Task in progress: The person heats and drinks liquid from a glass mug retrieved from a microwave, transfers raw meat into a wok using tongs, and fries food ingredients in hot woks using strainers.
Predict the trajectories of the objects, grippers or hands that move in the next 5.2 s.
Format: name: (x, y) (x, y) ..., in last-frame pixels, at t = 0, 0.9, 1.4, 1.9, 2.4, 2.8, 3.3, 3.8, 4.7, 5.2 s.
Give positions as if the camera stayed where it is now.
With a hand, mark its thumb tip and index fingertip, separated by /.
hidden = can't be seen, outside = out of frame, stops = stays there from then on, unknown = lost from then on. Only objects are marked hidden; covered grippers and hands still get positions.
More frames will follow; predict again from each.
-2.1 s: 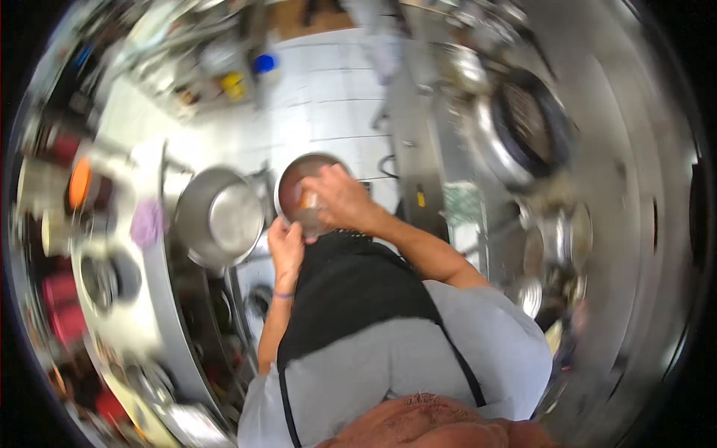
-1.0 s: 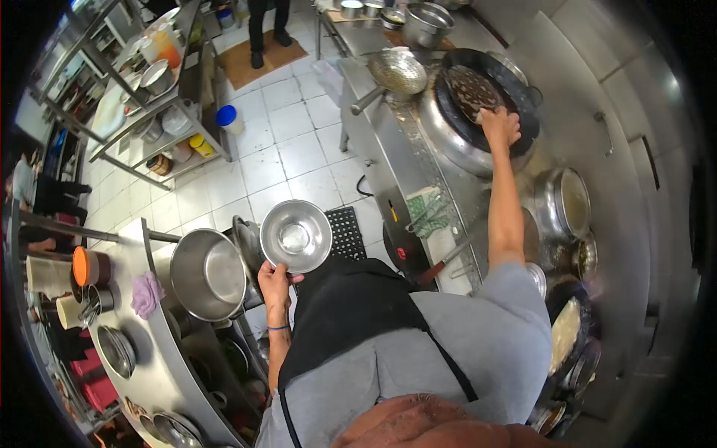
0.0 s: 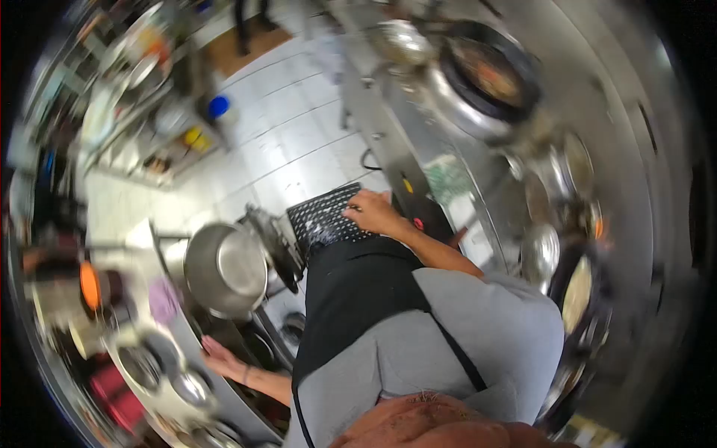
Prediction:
fine mesh strainer with wire handle: (538, 200) (538, 200) (538, 200) (538, 200) (538, 200) (538, 200) (538, 200) (538, 201) (582, 200) (604, 288)
left hand: (201, 350)/(202, 340) (239, 199)/(241, 194) (364, 228)/(363, 226) (410, 249)/(409, 247) (407, 272)/(406, 270) (373, 301)/(372, 299) (420, 296)/(420, 294) (504, 243)/(503, 232) (550, 282)/(552, 282) (536, 305)/(543, 289)
right hand: (350, 214)/(357, 208) (492, 253)/(499, 246) (470, 250)/(476, 242) (433, 289)/(433, 273) (415, 332)/(413, 326) (429, 376)/(431, 372) (460, 377)/(461, 373) (501, 359)/(503, 349) (541, 305)/(539, 293) (563, 350)/(563, 342)

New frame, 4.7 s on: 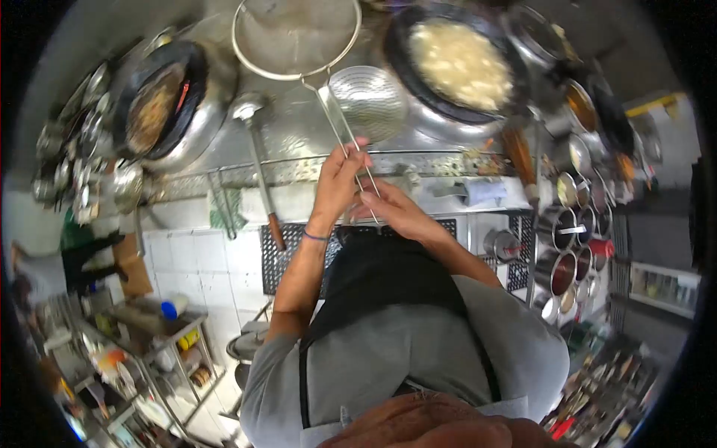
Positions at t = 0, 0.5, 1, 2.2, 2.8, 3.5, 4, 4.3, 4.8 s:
fine mesh strainer with wire handle: (297, 29) (462, 18) (481, 26) (498, 75) (472, 69) (480, 42) (475, 54) (479, 32) (519, 32)
left hand: (351, 154)/(359, 144) (385, 178)/(371, 155) (343, 193)/(333, 172) (498, 153)/(501, 141) (410, 173)/(414, 162) (342, 199)/(344, 190) (327, 200)/(331, 191) (360, 203)/(366, 195) (370, 219)/(375, 211)
right hand: (366, 196)/(354, 183) (492, 166)/(484, 152) (534, 137)/(532, 129) (533, 145)/(530, 140) (525, 136)/(515, 129) (530, 140)/(526, 132) (539, 161)/(536, 148) (543, 164)/(540, 152) (541, 130)/(538, 120)

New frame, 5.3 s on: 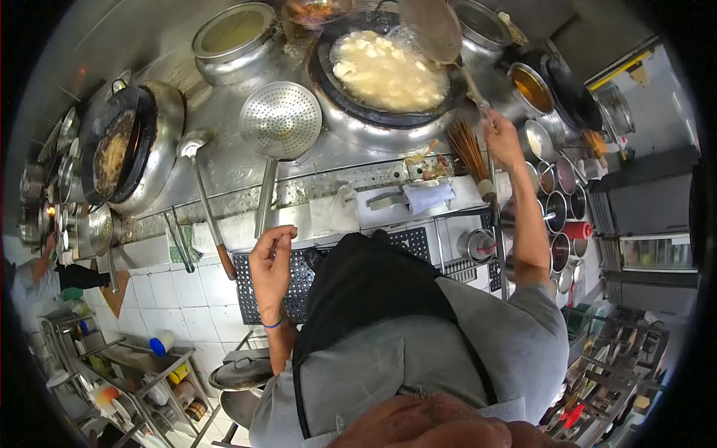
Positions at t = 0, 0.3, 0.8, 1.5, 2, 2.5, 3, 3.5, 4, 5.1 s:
fine mesh strainer with wire handle: (430, 25) (447, 60) (405, 64) (433, 64) (429, 47) (458, 45) (413, 76) (415, 68) (452, 37) (435, 44)
left hand: (287, 237)/(292, 231) (292, 233)/(297, 226) (292, 236)/(296, 231) (433, 118)/(422, 120) (429, 118)/(421, 120) (424, 161)/(431, 143) (346, 211)/(351, 200) (328, 232)/(332, 222) (327, 231)/(331, 222) (341, 228)/(343, 222)
right hand: (480, 119)/(479, 110) (481, 132)/(472, 134) (462, 124)/(449, 124) (460, 135)/(452, 130) (456, 141)/(451, 132) (474, 134)/(470, 128) (460, 137)/(451, 128) (458, 140)/(447, 128) (466, 137)/(463, 126) (467, 148)/(460, 137)

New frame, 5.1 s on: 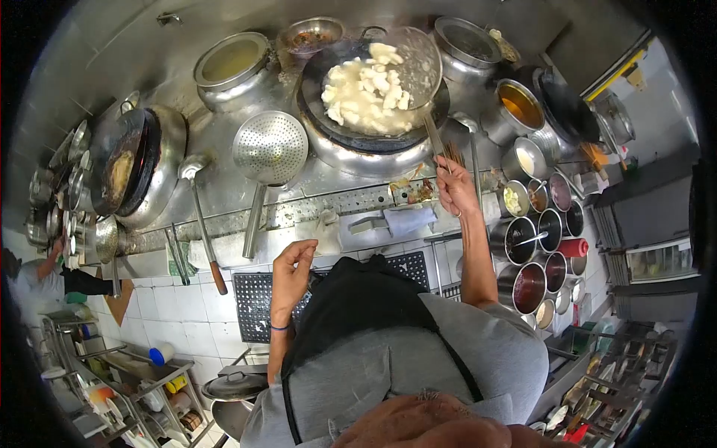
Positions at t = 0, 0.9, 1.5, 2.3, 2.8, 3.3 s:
fine mesh strainer with wire handle: (406, 68) (419, 81) (392, 36) (284, 39) (360, 67) (373, 78)
left hand: (311, 249)/(314, 243) (337, 256)/(338, 249) (249, 249)/(252, 242) (200, 268)/(202, 263) (234, 226)/(238, 221) (291, 213)/(295, 206)
right hand: (441, 170)/(435, 160) (446, 149)/(440, 144) (434, 127)/(427, 118) (338, 46)/(339, 39) (429, 166)/(424, 155) (441, 184)/(438, 171)

